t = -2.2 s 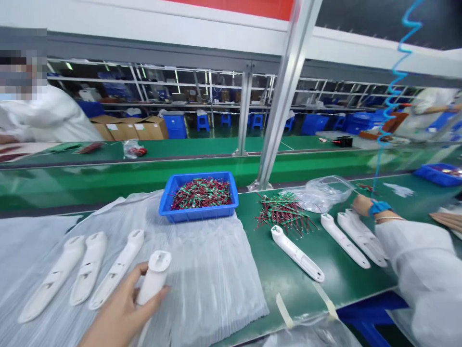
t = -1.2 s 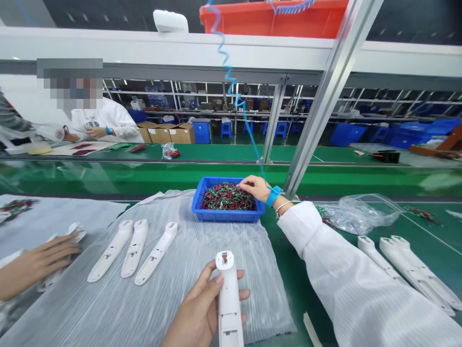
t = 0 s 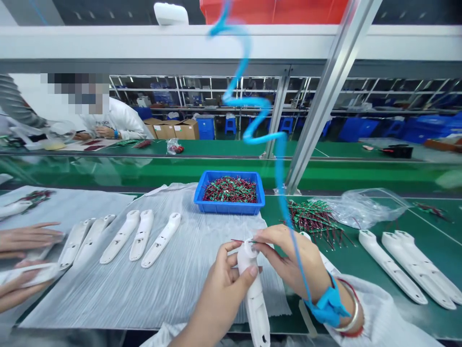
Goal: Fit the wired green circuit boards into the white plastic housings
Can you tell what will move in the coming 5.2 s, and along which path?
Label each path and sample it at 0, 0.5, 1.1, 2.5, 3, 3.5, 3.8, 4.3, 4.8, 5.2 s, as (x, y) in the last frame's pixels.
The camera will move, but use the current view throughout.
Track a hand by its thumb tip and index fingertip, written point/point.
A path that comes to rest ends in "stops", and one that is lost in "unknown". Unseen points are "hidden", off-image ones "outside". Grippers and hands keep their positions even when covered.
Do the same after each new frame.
white plastic housing: (253, 294) (246, 289) (249, 275) (394, 259) (400, 261) (406, 263) stops
white plastic housing: (162, 239) (162, 239) (162, 239) hidden hidden (226, 276) (233, 274) (234, 272) (249, 283) (245, 287)
wired green circuit board: (250, 241) (246, 244) (255, 260) hidden hidden hidden hidden hidden hidden hidden
wired green circuit board: hidden hidden hidden hidden hidden hidden (255, 171) (251, 177) (259, 224) (243, 243)
left hand: (255, 262)/(240, 242) (252, 266)/(226, 230) (254, 275)/(260, 246) unknown
right hand: (260, 244)/(254, 239) (261, 255)/(253, 250) (256, 265)/(269, 239) (365, 220)/(377, 219) (305, 194)/(313, 199) (235, 184)/(237, 183) (252, 169)/(250, 168) (253, 177)/(252, 176) (269, 229)/(265, 227) (255, 249)/(240, 246)

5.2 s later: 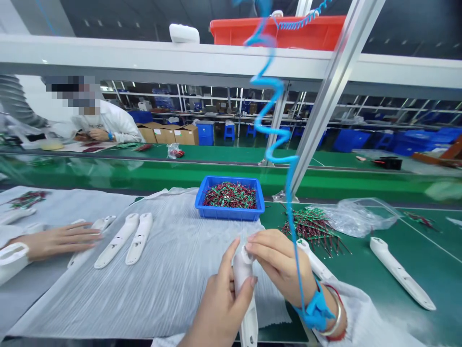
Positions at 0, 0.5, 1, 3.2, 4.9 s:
white plastic housing: (245, 294) (244, 299) (240, 282) hidden (359, 260)
white plastic housing: (139, 238) (139, 238) (139, 238) (241, 282) (265, 295)
wired green circuit board: (247, 247) (251, 254) (252, 260) hidden hidden
wired green circuit board: hidden hidden hidden (273, 198) (262, 248)
left hand: (252, 273)/(238, 242) (252, 283)/(248, 250) (249, 282)/(254, 253) (246, 292)/(234, 251) (265, 272)/(259, 251)
right hand: (258, 252)/(245, 249) (258, 257)/(257, 238) (255, 267)/(264, 242) (275, 199)/(274, 199) (272, 252)/(266, 248)

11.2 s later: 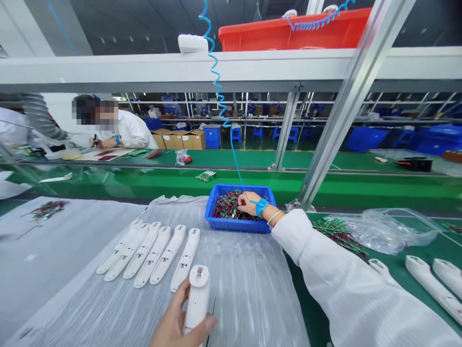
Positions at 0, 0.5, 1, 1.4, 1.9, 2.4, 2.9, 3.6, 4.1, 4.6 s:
white plastic housing: hidden (221, 303) (247, 301) (263, 310) (266, 314) (257, 312) (263, 322) (330, 320) hidden hidden
white plastic housing: hidden hidden hidden hidden hidden hidden (218, 246) (218, 246) (246, 258) (249, 287)
wired green circuit board: hidden (247, 199) (267, 206) (274, 242) (265, 257) (272, 274) (275, 279) (332, 269) hidden hidden
right hand: (235, 204)/(239, 205) (249, 205)/(248, 200) (270, 207)/(266, 204) (282, 242)/(275, 240) (277, 268)/(268, 264) (276, 285)/(280, 249) (281, 293)/(285, 258) (340, 267)/(349, 246) unknown

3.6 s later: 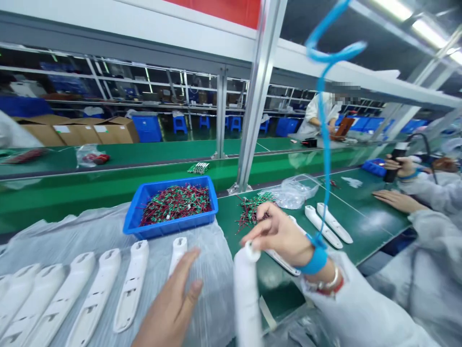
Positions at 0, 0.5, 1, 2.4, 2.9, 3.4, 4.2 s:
white plastic housing: (178, 258) (181, 264) (167, 308) (189, 298) (188, 293) (182, 288) (163, 343)
wired green circuit board: hidden hidden hidden (206, 239) (188, 254) (190, 255) (174, 281)
left hand: (196, 277)/(196, 257) (179, 272)/(174, 244) (181, 309)/(166, 273) (187, 275)/(172, 246) (196, 282)/(195, 251) (196, 287)/(193, 258) (175, 280)/(182, 277)

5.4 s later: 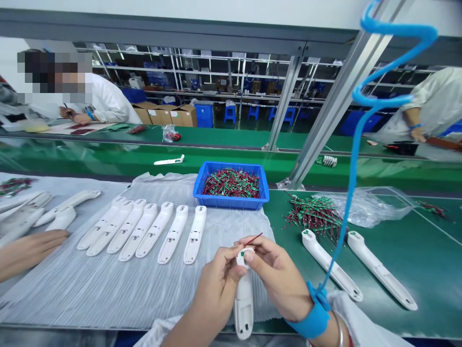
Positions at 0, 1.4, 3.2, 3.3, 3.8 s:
white plastic housing: (244, 293) (235, 287) (375, 262) stops
white plastic housing: (194, 234) (194, 234) (220, 232) (222, 246) (238, 286)
left hand: (242, 262)/(245, 252) (248, 253)/(249, 264) (223, 237)/(220, 217) (230, 246)/(225, 226) (238, 251)/(231, 235)
right hand: (244, 251)/(239, 244) (247, 254)/(252, 252) (343, 212)/(340, 212) (299, 201)/(295, 199) (256, 185)/(258, 186)

